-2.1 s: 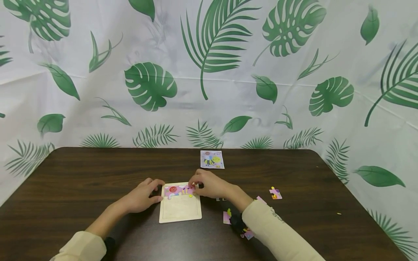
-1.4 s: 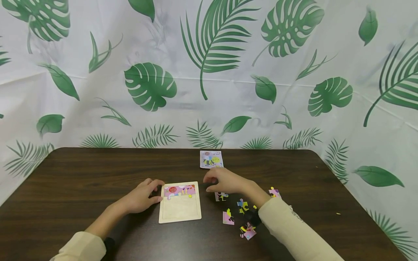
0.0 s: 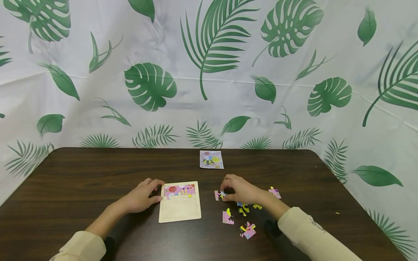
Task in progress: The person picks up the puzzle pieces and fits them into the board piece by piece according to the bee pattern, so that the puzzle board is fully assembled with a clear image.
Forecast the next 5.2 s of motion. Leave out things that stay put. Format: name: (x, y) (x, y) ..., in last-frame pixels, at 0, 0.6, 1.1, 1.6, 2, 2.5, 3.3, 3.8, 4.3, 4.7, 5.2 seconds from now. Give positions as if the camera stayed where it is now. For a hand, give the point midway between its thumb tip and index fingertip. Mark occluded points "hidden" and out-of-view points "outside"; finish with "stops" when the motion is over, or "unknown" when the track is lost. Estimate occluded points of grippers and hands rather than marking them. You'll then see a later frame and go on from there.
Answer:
pink puzzle piece with bee tail and pale wing: (220, 196) (221, 196) (221, 195) (222, 194) (222, 194) (222, 194) (207, 192) (191, 194) (178, 199) (172, 201) (171, 201)
right hand: (223, 196) (224, 197) (225, 196) (225, 195) (225, 195) (224, 195) (209, 193) (194, 196) (182, 200) (176, 202) (175, 202)

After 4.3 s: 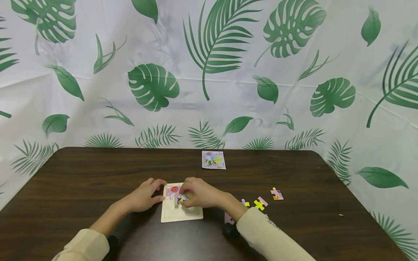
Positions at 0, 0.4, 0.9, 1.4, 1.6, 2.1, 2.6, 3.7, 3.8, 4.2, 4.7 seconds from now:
pink puzzle piece with bee tail and pale wing: (180, 199) (174, 201) (173, 201) stops
right hand: (184, 200) (178, 202) (177, 202) (176, 202) stops

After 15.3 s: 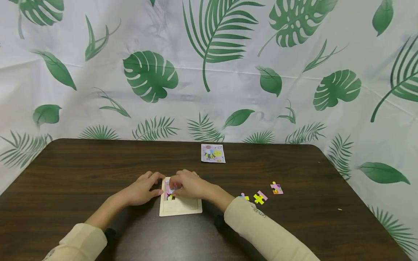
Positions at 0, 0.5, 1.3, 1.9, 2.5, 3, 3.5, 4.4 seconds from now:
puzzle piece with blue wing and yellow-black stripes: (245, 198) (245, 198) (245, 198) (245, 198) (245, 198) (245, 201) (244, 201) (238, 192)
right hand: (175, 193) (183, 189) (242, 183) (254, 194) (251, 202) (251, 202) (250, 202) (243, 193)

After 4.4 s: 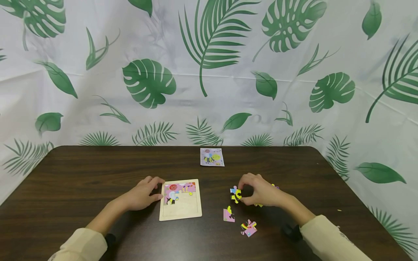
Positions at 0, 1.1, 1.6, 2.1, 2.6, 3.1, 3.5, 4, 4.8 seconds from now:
puzzle piece with blue wing and yellow-black stripes: (236, 194) (191, 195) (181, 196) stops
right hand: (241, 195) (197, 197) (187, 198) (186, 199) (182, 197) stops

